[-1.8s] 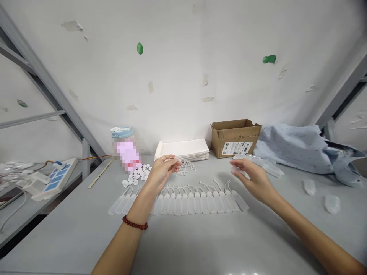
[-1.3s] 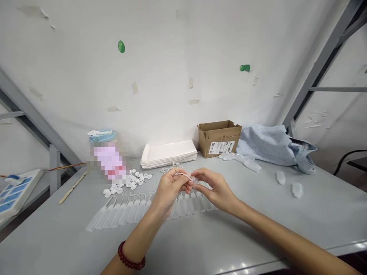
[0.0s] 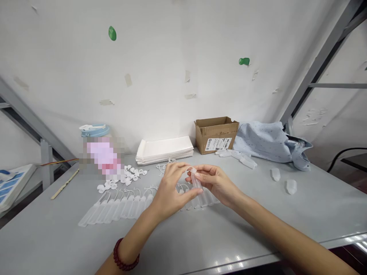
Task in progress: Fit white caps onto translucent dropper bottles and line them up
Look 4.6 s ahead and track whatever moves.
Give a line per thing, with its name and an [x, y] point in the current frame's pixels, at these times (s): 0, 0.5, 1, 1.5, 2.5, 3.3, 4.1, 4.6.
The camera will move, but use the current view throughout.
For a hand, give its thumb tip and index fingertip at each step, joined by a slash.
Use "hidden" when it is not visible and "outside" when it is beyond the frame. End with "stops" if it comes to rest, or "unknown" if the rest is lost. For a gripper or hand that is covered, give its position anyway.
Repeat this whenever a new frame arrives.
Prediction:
translucent dropper bottle: [196, 181] [197, 182] [196, 181] [199, 183] hidden [227, 194] stops
white cap with tether: [193, 171] [194, 172] [195, 172] [197, 173] hidden [222, 185] stops
left hand: [200, 189]/[196, 170] [200, 191]/[198, 169] [198, 189]/[198, 168] [201, 189]/[201, 170] [232, 198]/[228, 191] [203, 180]/[198, 174] [166, 172]/[165, 172] [162, 166]/[163, 168]
right hand: [196, 174]/[190, 172] [197, 170]/[191, 174] [195, 172]/[195, 181] [197, 173]/[194, 178] [230, 188]/[233, 191] [230, 191]/[231, 190] [230, 157]/[220, 152] [232, 160]/[223, 155]

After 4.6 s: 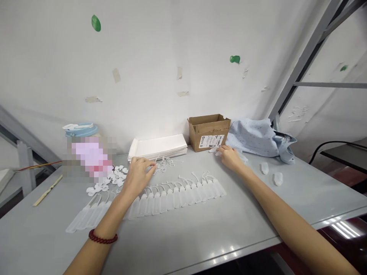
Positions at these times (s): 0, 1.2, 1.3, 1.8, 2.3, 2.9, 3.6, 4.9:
translucent dropper bottle: [218, 154] [190, 179] [191, 177] [192, 173] [193, 178] [207, 174] [213, 174] hidden
white cap with tether: [156, 163] [184, 172] [185, 172] [189, 170] [192, 172] [201, 165] [208, 164] hidden
left hand: [156, 165]/[157, 167] [183, 177]/[190, 175] [183, 177]/[190, 175] [185, 178]/[190, 177] [191, 188]/[193, 170] [205, 180]/[201, 162] [213, 179]/[212, 163] [230, 195]/[225, 184]
right hand: [225, 156]/[216, 152] [190, 182]/[182, 172] [190, 182]/[184, 173] [191, 178]/[190, 170] [188, 180]/[194, 174] [204, 163]/[203, 161] [209, 164]/[208, 164] [227, 181]/[229, 183]

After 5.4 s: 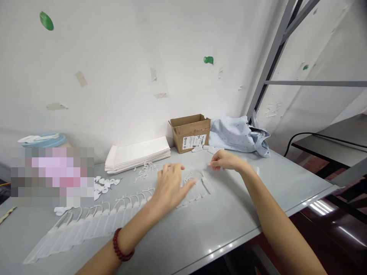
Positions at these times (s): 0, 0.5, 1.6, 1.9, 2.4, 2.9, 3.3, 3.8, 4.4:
translucent dropper bottle: [243, 163] [243, 163] [243, 163] [243, 163] [243, 164] [243, 165] [238, 164] [207, 154] [192, 163]
left hand: [194, 178]/[185, 171] [137, 170]/[133, 171] [136, 169]/[132, 170] [135, 172]/[134, 172] [137, 179]/[145, 176] [141, 183]/[154, 177] [135, 184]/[151, 174] [136, 180]/[148, 173] [150, 180]/[155, 182]
right hand: [210, 166]/[215, 170] [213, 185]/[207, 175] [211, 199]/[200, 180] [213, 197]/[201, 179] [215, 163]/[218, 159] [235, 157]/[240, 153] [234, 163]/[232, 158] [203, 151]/[205, 147] [188, 164]/[193, 162]

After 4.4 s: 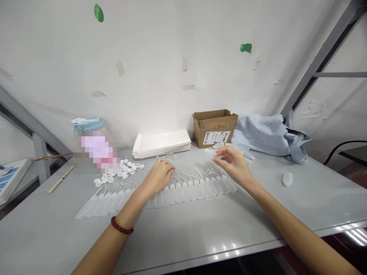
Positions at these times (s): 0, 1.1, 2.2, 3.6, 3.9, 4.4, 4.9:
translucent dropper bottle: [221, 157] [197, 173] [203, 171] [169, 230] [147, 240] [147, 233] [150, 232]
white cap with tether: [173, 170] [191, 169] [200, 164] [166, 212] [150, 222] [151, 218] [152, 219]
left hand: [172, 169]/[176, 172] [186, 170]/[195, 168] [195, 177]/[204, 165] [166, 241]/[170, 214] [146, 253]/[151, 223] [145, 248]/[150, 220] [149, 250]/[153, 217]
right hand: [213, 158]/[218, 157] [196, 177]/[193, 162] [199, 176]/[201, 164] [219, 173]/[216, 173] [216, 166]/[216, 168] [218, 162]/[219, 163] [218, 162]/[219, 164]

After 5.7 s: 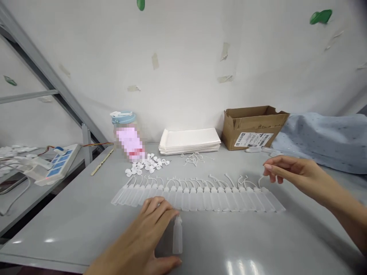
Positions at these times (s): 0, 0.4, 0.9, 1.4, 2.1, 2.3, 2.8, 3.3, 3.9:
translucent dropper bottle: [254, 150] [254, 150] [254, 150] [255, 149] [220, 181] [218, 183] [218, 183] [222, 192] [218, 206]
white cap with tether: hidden hidden hidden [182, 160] [211, 179] [212, 178] [214, 177] [218, 179] [214, 192]
left hand: [174, 254]/[181, 222] [178, 159]/[177, 160] [181, 154]/[178, 161] [187, 159]/[185, 167] [211, 175]/[211, 190] [213, 175]/[212, 192] [212, 177]/[210, 186] [226, 204]/[225, 180] [221, 218]/[219, 191]
right hand: [267, 167]/[266, 171] [273, 160]/[271, 160] [269, 154]/[257, 149] [264, 155]/[252, 152] [222, 187]/[216, 171] [223, 188]/[214, 173] [221, 188]/[215, 176] [225, 186]/[219, 182] [219, 199]/[214, 195]

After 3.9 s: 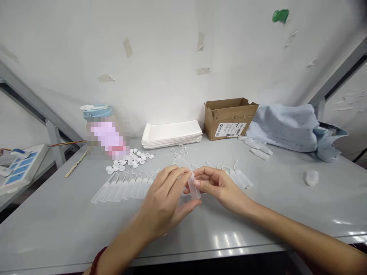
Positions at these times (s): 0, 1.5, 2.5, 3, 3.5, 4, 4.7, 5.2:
translucent dropper bottle: [194, 189] [169, 220] [171, 219] [171, 219] [171, 219] [171, 219] [171, 219] hidden
translucent dropper bottle: [260, 154] [260, 154] [260, 154] [260, 154] [250, 147] [200, 171] [202, 172] [198, 195]
white cap with tether: [192, 177] [171, 206] [172, 205] [172, 205] [172, 205] hidden hidden hidden
white cap with tether: hidden hidden hidden hidden [171, 149] [194, 164] [200, 167] [194, 182]
left hand: [197, 198]/[195, 175] [169, 228]/[171, 214] [165, 158]/[166, 162] [176, 151]/[175, 155] [170, 150]/[171, 151] [190, 169]/[198, 168] [191, 177]/[203, 171] [192, 203]/[194, 178]
right hand: [193, 182]/[190, 180] [180, 239]/[174, 231] [240, 137]/[242, 141] [253, 147]/[250, 142] [247, 149]/[242, 143] [200, 177]/[197, 163] [200, 177]/[198, 166] [193, 194]/[195, 185]

